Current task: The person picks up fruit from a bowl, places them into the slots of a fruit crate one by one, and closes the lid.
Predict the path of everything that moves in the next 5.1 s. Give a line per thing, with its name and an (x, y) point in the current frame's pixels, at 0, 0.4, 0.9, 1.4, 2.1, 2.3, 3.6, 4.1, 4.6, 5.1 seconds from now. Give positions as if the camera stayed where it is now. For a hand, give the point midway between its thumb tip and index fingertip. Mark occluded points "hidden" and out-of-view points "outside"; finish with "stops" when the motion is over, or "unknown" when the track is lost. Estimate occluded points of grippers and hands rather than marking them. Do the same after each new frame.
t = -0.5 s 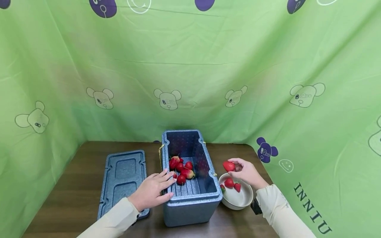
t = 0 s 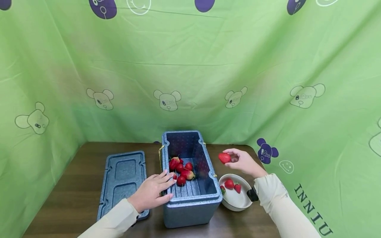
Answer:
large red strawberry: (224, 158) (216, 152) (207, 140) (196, 136) (184, 134) (180, 131) (177, 141) (177, 145) (173, 148) (172, 157)
right hand: (235, 159) (226, 153) (218, 141) (206, 137) (194, 135) (190, 132) (186, 143) (186, 145) (186, 144) (192, 139)

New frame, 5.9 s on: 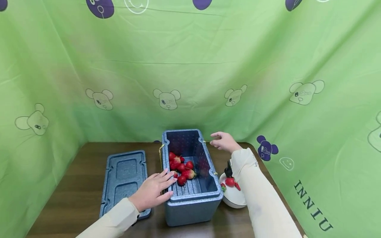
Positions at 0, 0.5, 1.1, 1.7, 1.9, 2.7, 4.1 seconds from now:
right hand: (220, 140) (238, 152) (245, 167) (239, 179) (238, 184) (233, 186) (234, 194)

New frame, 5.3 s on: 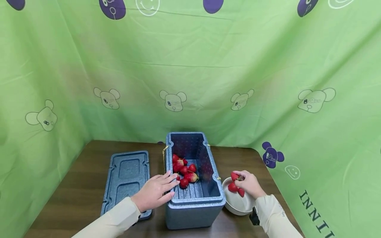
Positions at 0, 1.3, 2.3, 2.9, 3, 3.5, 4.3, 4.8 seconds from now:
small strawberry with green leaves: (235, 177) (222, 150) (209, 142) (198, 138) (197, 137) (192, 135) (186, 135) (183, 140)
right hand: (244, 178) (232, 151) (219, 143) (208, 138) (208, 137) (202, 136) (194, 137) (193, 143)

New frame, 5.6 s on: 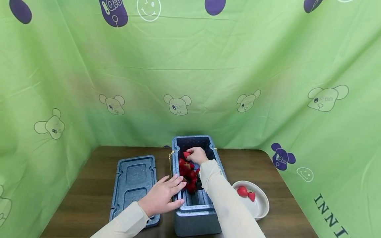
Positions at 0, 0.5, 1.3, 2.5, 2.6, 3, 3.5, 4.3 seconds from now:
small strawberry with green leaves: (187, 155) (188, 173) stops
right hand: (197, 156) (196, 154) (230, 143) (257, 175) (256, 178) (256, 186) (255, 192) (246, 195)

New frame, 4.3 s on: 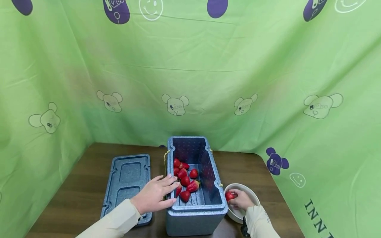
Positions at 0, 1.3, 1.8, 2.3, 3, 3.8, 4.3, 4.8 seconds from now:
plump red strawberry: (230, 196) (235, 189) (240, 178) (239, 167) (235, 154) (212, 144) (200, 141) (197, 140)
right hand: (239, 198) (243, 192) (249, 179) (248, 169) (243, 155) (221, 145) (209, 142) (206, 141)

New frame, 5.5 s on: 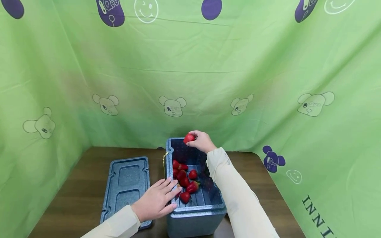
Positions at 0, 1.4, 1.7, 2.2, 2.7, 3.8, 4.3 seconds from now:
plump red strawberry: (189, 139) (183, 150) (182, 152) (183, 156) (184, 176) stops
right hand: (198, 139) (191, 149) (192, 152) (192, 157) (191, 153) (223, 147) (234, 162)

